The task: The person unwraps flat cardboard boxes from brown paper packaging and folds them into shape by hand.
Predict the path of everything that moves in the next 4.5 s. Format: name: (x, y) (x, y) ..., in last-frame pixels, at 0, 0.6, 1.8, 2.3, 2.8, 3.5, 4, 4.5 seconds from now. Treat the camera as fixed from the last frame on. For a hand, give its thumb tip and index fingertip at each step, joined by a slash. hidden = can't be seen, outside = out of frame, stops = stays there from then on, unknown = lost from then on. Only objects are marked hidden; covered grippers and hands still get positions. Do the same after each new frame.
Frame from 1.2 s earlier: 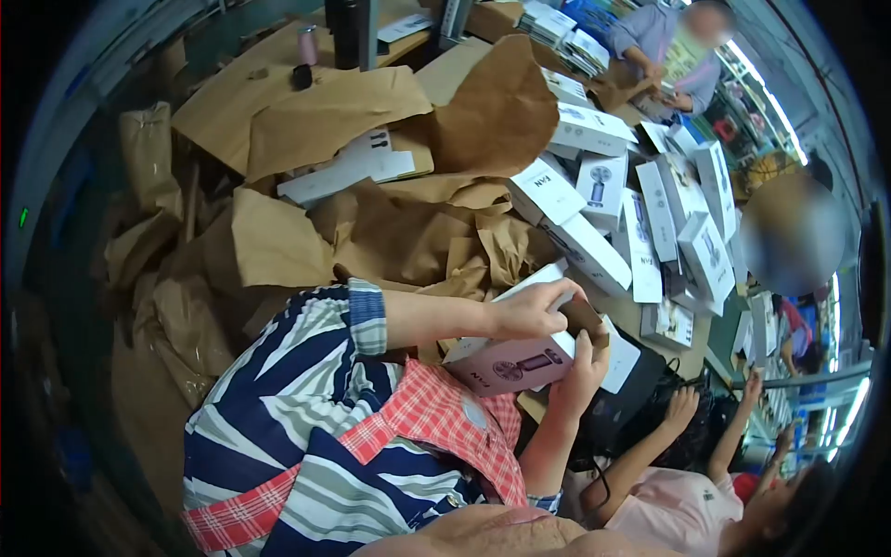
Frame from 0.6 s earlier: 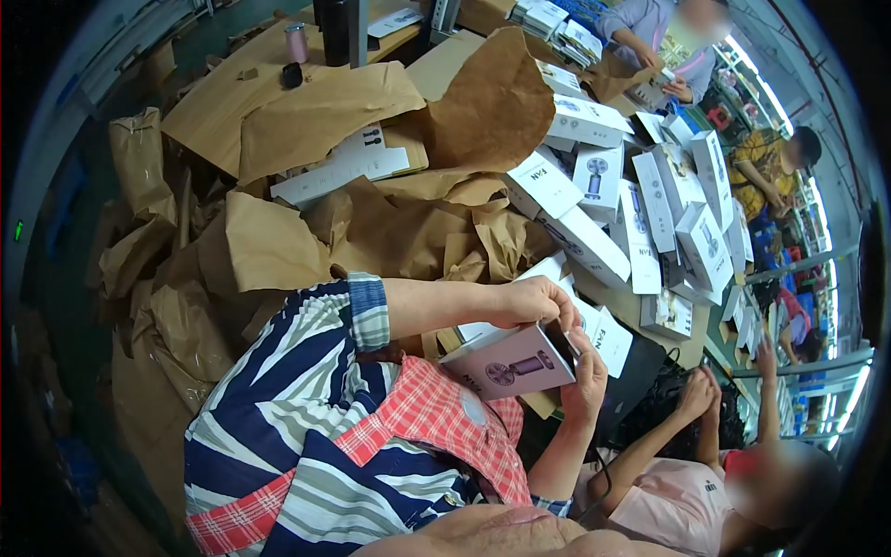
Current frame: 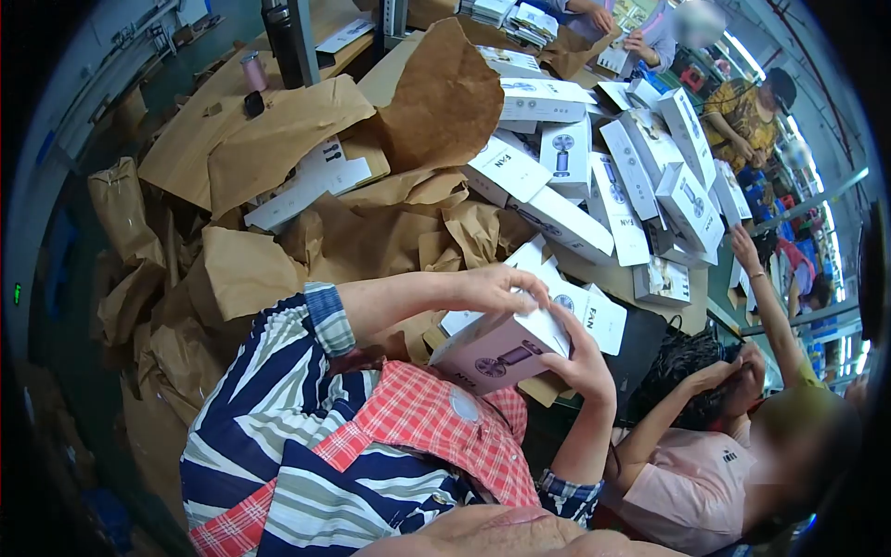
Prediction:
white cardboard fan box: (501, 348) (637, 229) stops
white cardboard fan box: (523, 262) (491, 323) (513, 342) (508, 351) (509, 359) (723, 141) (699, 161) (699, 161)
white cardboard fan box: hidden hidden (460, 326) (460, 326) (460, 326) (460, 326) (499, 317) (515, 310)
white cardboard fan box: (585, 312) (585, 312) (585, 312) (585, 312) (585, 312) (585, 312) (585, 312) (625, 265)
left hand: (529, 307)/(546, 304) (495, 274)/(504, 258) (540, 307)/(564, 288) (537, 306)/(565, 292) (542, 320)/(555, 336) (504, 243)/(524, 240) (520, 277)/(523, 263) (526, 270)/(533, 238)
right hand: (539, 352)/(552, 305) (541, 334)/(540, 332) (580, 318)/(585, 294) (572, 330)/(571, 307) (556, 343)/(560, 320) (622, 301)/(611, 291) (543, 298)/(551, 297) (567, 295)/(579, 288)

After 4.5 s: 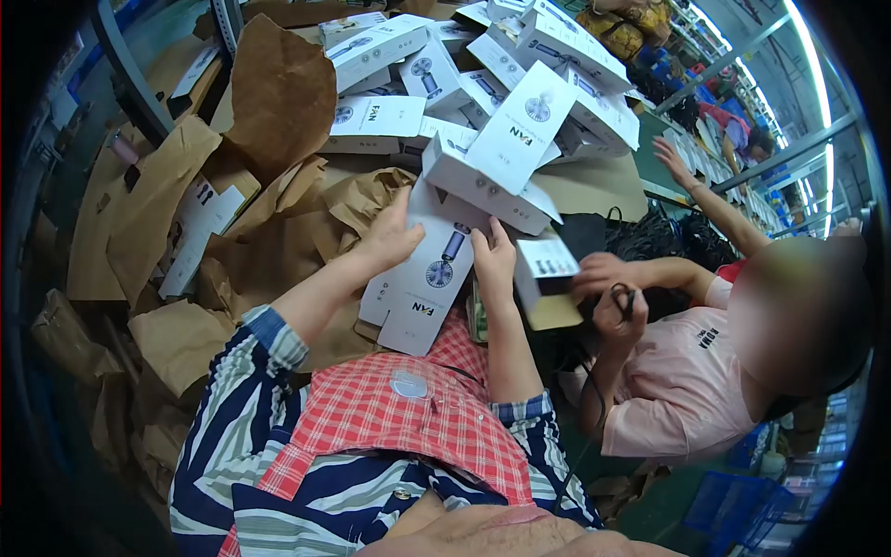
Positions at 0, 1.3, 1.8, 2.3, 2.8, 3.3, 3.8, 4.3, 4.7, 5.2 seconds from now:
white cardboard fan box: (429, 267) (423, 303) (430, 314) (453, 201) (528, 160) (528, 160) hidden hidden hidden hidden
white cardboard fan box: hidden (453, 217) (453, 217) (453, 217) (413, 263) (503, 201) (583, 178) (521, 252) stops
white cardboard fan box: hidden hidden hidden hidden hidden (414, 273) (427, 269) (435, 292) (456, 303) (456, 316)
left hand: (419, 225)/(416, 190) (417, 259)/(444, 217) (429, 259)/(441, 273) (357, 181)/(379, 169) (399, 224)/(394, 209) (491, 149)/(492, 136) (425, 213)/(435, 206) (398, 221)/(412, 214) (426, 254)/(448, 227) (440, 271)/(458, 231)
right hand: (475, 232)/(489, 219) (473, 258)/(453, 240) (462, 281)/(455, 265) (544, 210)/(543, 185) (452, 272)/(451, 268) (539, 171)/(538, 164) (616, 172)/(619, 164) (460, 313)/(460, 288) (490, 263)/(491, 234) (501, 269)/(476, 254)

